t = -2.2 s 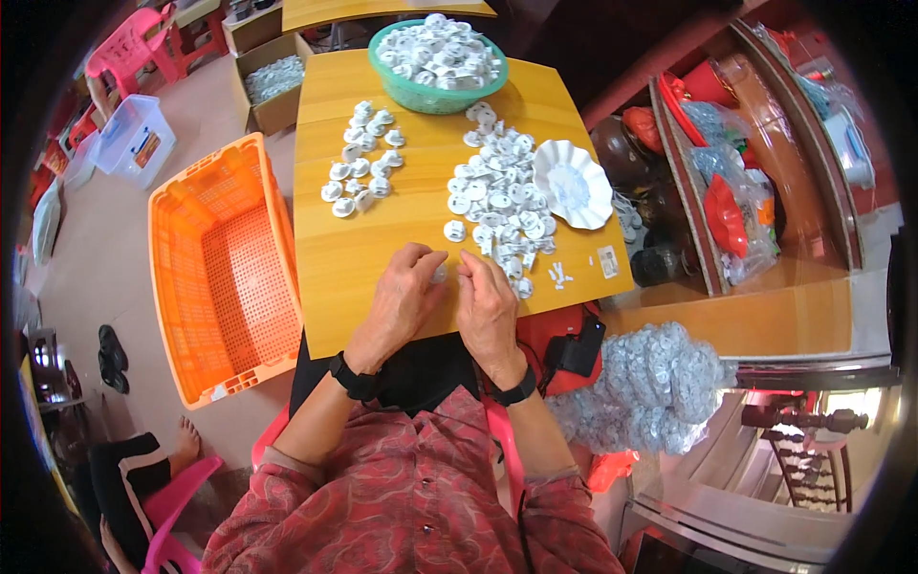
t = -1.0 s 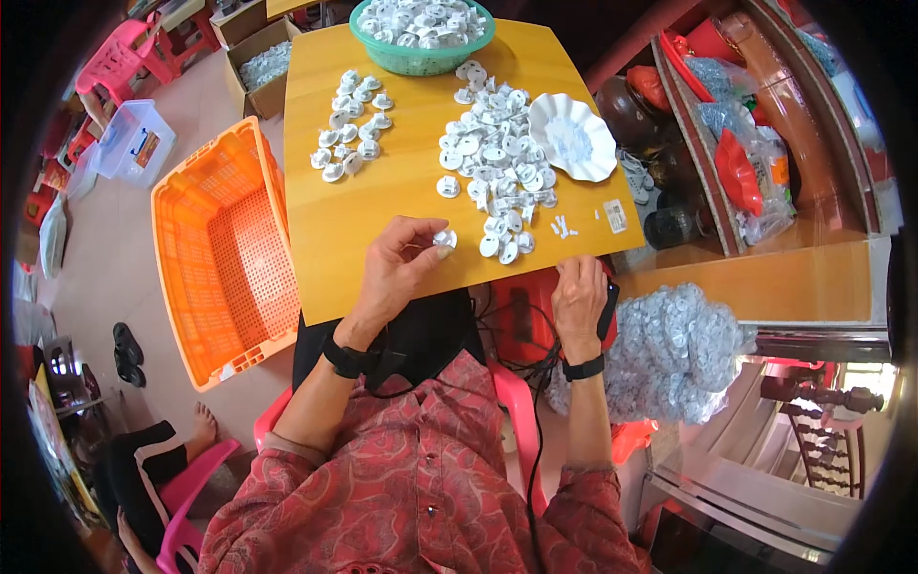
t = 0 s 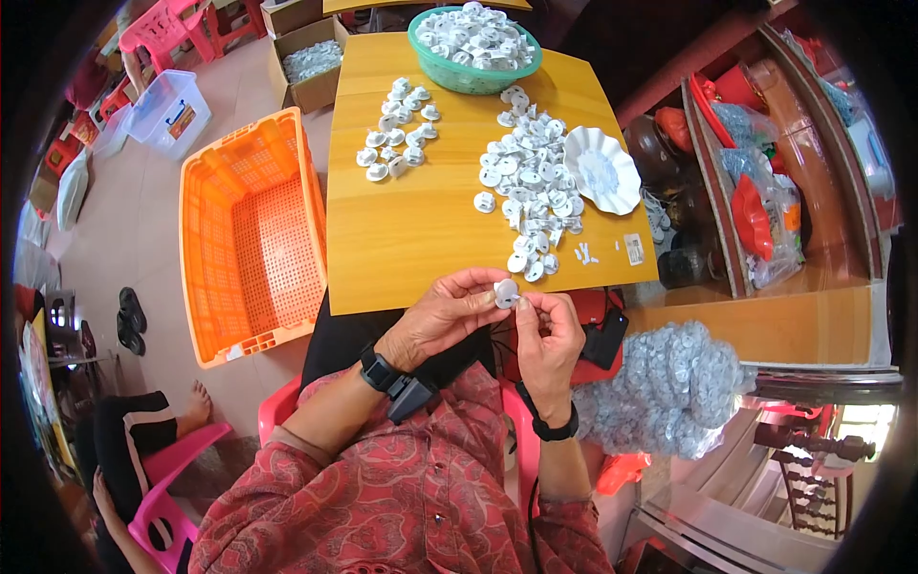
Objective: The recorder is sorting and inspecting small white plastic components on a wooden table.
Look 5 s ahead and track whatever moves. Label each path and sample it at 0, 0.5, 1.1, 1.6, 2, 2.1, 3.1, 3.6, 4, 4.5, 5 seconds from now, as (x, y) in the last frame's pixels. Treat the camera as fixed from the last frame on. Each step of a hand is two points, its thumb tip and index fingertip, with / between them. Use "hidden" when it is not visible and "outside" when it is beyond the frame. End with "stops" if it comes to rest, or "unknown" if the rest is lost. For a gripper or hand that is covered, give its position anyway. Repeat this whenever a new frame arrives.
white round plastic component: (505, 293) (505, 294) (502, 294) (496, 290) (456, 222) (434, 194) (426, 163) stops
white round plastic component: (516, 263) (516, 263) (516, 263) (516, 263) (516, 263) (516, 263) (516, 263) (518, 262) (508, 261) (504, 272) (500, 278)
tiny white plastic pin: hidden hidden hidden hidden hidden hidden (574, 266) (567, 282) (567, 287) (532, 279) hidden
left hand: (486, 293)/(502, 277) (487, 298)/(503, 279) (491, 302)/(503, 283) (486, 299)/(498, 281) (454, 229)/(457, 214) (435, 202)/(435, 189) (497, 261)/(501, 239) (512, 273)/(516, 256) (496, 265)/(505, 260) (494, 282)/(501, 255) (492, 294)/(501, 267)
right hand: (522, 302)/(527, 301) (516, 300)/(523, 301) (509, 298)/(518, 299) (508, 299)/(516, 300) (513, 288)/(518, 290) (522, 286)/(528, 287) (578, 287)/(580, 269) (568, 297)/(572, 287) (571, 293)/(576, 291) (536, 287)/(543, 286) (514, 290)/(521, 284)

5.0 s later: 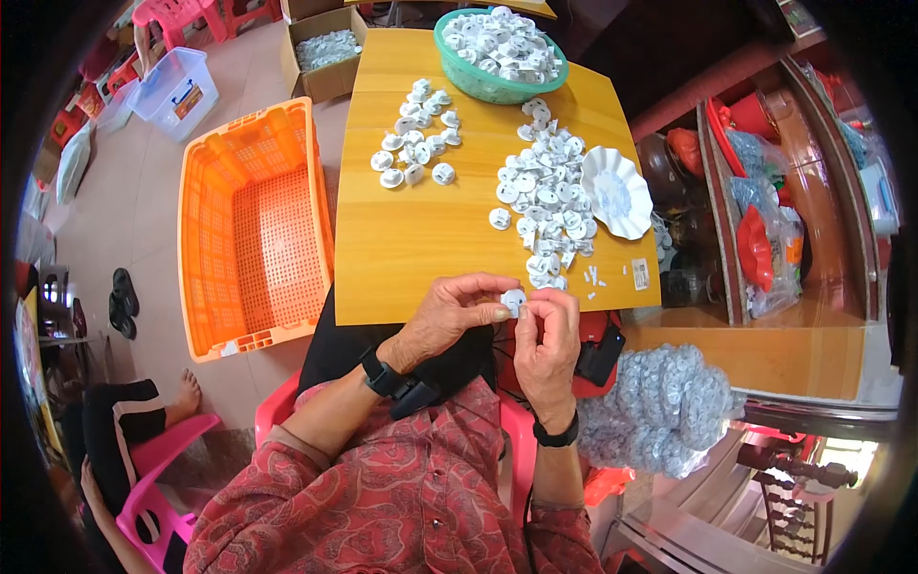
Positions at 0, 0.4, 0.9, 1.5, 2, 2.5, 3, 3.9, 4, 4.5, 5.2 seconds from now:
white round plastic component: (514, 301) (512, 305) (506, 303) (501, 306) (473, 212) (450, 168) (430, 131) stops
white round plastic component: (499, 218) (499, 218) (499, 218) (499, 218) (499, 218) (499, 218) (499, 218) (520, 294) (520, 296) (517, 303) (510, 308)
tiny white plastic pin: (591, 294) (591, 294) (591, 294) (591, 294) (591, 294) (591, 294) (578, 297) (543, 304) (541, 303) (529, 310) hidden
left hand: (501, 314)/(512, 287) (499, 307)/(514, 289) (501, 309)/(517, 292) (496, 304)/(510, 292) (473, 215)/(468, 197) (433, 130)/(441, 117) (490, 218)/(492, 202) (500, 275)/(522, 280) (500, 277)/(523, 284) (497, 281)/(516, 300) (502, 288)/(515, 303)
right hand: (525, 312)/(532, 307) (522, 312)/(529, 307) (513, 311)/(521, 306) (511, 308)/(516, 303) (522, 309)/(524, 298) (579, 315)/(582, 311) (583, 319)/(588, 297) (544, 311)/(547, 307) (540, 310)/(543, 306) (532, 313)/(535, 311) (519, 318)/(526, 316)

